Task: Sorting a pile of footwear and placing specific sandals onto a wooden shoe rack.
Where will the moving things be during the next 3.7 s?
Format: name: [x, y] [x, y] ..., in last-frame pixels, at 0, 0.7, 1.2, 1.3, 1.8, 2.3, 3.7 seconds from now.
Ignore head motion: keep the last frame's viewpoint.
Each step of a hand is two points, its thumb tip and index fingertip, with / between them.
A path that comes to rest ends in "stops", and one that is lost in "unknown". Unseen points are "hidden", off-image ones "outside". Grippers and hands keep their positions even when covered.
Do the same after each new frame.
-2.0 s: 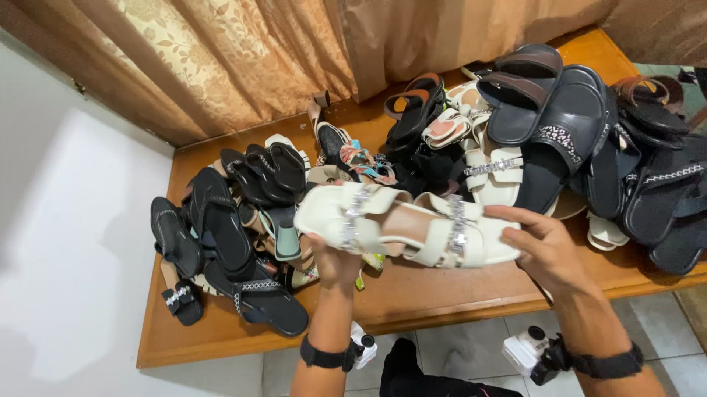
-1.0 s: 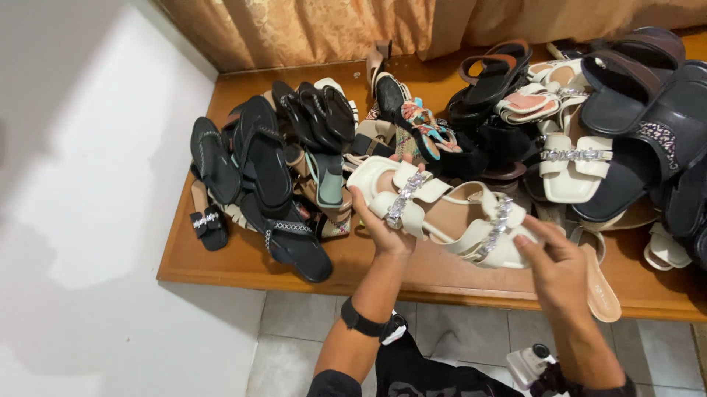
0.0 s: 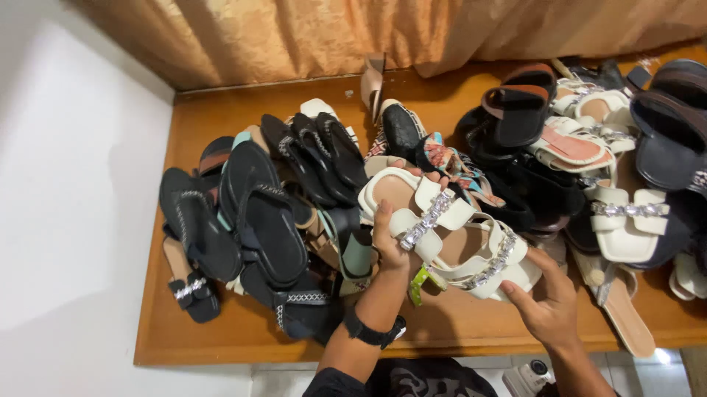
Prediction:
cream rhinestone sandal: [425, 218] [615, 256] outside outside hidden hidden hidden
cream rhinestone sandal: [477, 254] [654, 326] outside outside hidden hidden hidden
left hand: [384, 201]/[399, 163] [588, 219]/[625, 208] outside outside unknown
right hand: [504, 283]/[515, 250] [618, 380]/outside outside outside unknown

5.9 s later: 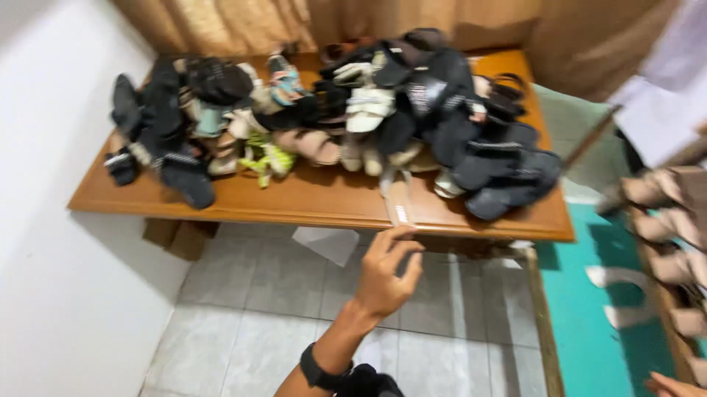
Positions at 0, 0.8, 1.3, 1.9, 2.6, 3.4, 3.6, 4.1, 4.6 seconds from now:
cream rhinestone sandal: [353, 75] [353, 75] [353, 75] [355, 64] [346, 49] [289, 98] [288, 101] [275, 103] [288, 114]
cream rhinestone sandal: [351, 72] [351, 72] [351, 72] [354, 60] [348, 41] [312, 101] [316, 107] [364, 145] [408, 141]
left hand: [421, 260]/[421, 250] [233, 160]/[234, 157] [228, 74]/[229, 72] [229, 41]/[231, 39] [235, 50]/[238, 48] [206, 19]/[233, 5] [216, 29]/[240, 18] [220, 57]/[240, 48] [216, 69]/[235, 59]
right hand: [644, 376]/[640, 361] [374, 117]/[371, 111] [346, 48]/[346, 42] [332, 52]/[328, 39] [320, 24]/[313, 9] [327, 87]/[320, 95] [322, 91]/[324, 94] [372, 125]/[378, 118] [423, 126]/[426, 121]

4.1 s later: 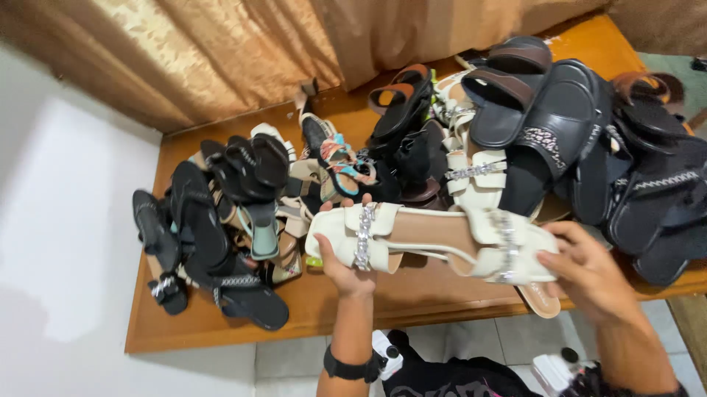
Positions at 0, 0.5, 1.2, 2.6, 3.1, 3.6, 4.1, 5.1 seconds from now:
cream rhinestone sandal: [373, 238] [387, 244] [405, 241] [470, 273] [401, 214] [373, 265] [464, 289] hidden
cream rhinestone sandal: [486, 243] [542, 222] [485, 253] [451, 327] [429, 268] [402, 312] [484, 350] hidden
left hand: [316, 238]/[330, 205] [303, 242]/[323, 216] [371, 240]/[373, 210] [454, 286]/[462, 260] [380, 236]/[384, 218] [329, 239]/[343, 208] [446, 255]/[465, 223] unknown
right hand: [541, 257]/[536, 235] [619, 241]/[614, 226] [543, 256]/[536, 238] [513, 231]/[500, 221] [445, 301]/[448, 268] [429, 334]/[426, 306] [515, 374]/[514, 354] unknown

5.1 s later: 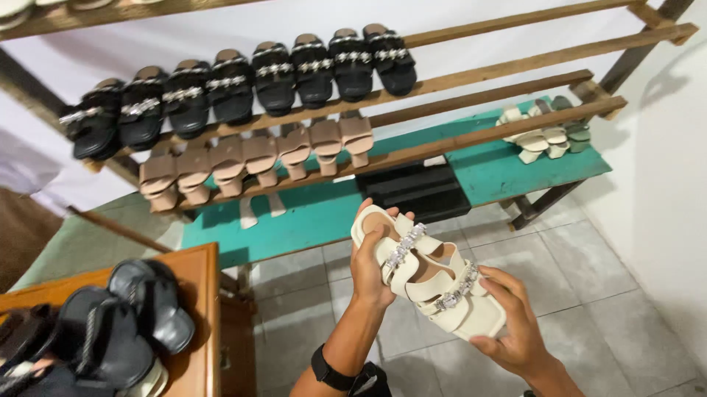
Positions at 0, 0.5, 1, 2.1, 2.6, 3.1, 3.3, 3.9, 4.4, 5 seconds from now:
cream rhinestone sandal: [407, 251] [437, 62] outside outside outside hidden hidden hidden hidden hidden
cream rhinestone sandal: [447, 292] [475, 96] outside outside outside hidden hidden hidden hidden hidden
left hand: [381, 228]/[370, 198] [414, 39]/[418, 29] outside outside outside [338, 123]/[338, 121] [291, 230]/[289, 227] outside outside unknown
right hand: [470, 334]/[484, 279] [500, 157]/[506, 134] outside outside outside unknown

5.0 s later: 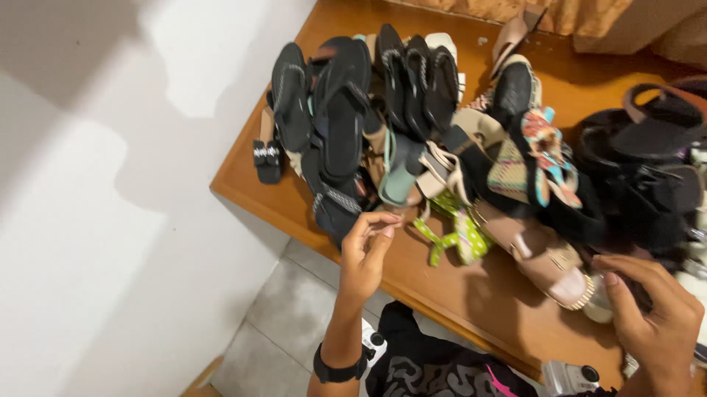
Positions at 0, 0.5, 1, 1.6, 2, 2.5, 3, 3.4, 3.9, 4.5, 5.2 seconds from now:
left hand: [391, 230]/[395, 222] [350, 160]/[356, 155] [378, 162]/[385, 158] [474, 229]/[483, 228] [645, 333]/[652, 331] outside outside outside outside outside outside
right hand: [610, 274]/[610, 265] [509, 213]/[522, 187] [519, 235]/[535, 215] outside outside outside outside outside outside outside outside

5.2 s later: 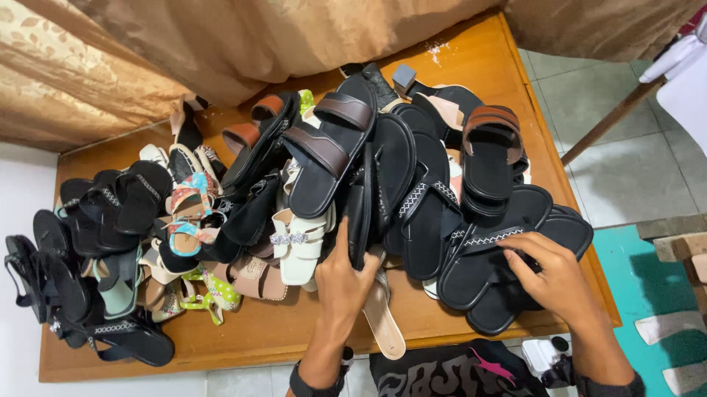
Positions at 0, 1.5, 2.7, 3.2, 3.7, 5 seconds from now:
black slide with leopard-print strap: [360, 207] [110, 205] [104, 218] stops
black sandal with two dark brown straps: [329, 146] [329, 146] [327, 138] [334, 140] [337, 143] [249, 187]
black sandals with tan straps: [258, 138] [258, 138] [258, 138] [249, 129] [228, 142] [215, 230]
left hand: [365, 252]/[339, 216] [126, 223]/[103, 213] [213, 202]/[202, 184] [239, 163]/[211, 156] [206, 183]/[208, 183] [200, 317]/[194, 286]
right hand: [506, 256]/[502, 243] [268, 266]/[267, 255] [301, 190]/[335, 168] [316, 189]/[328, 195] [322, 187]/[327, 184] [249, 277]/[238, 249]

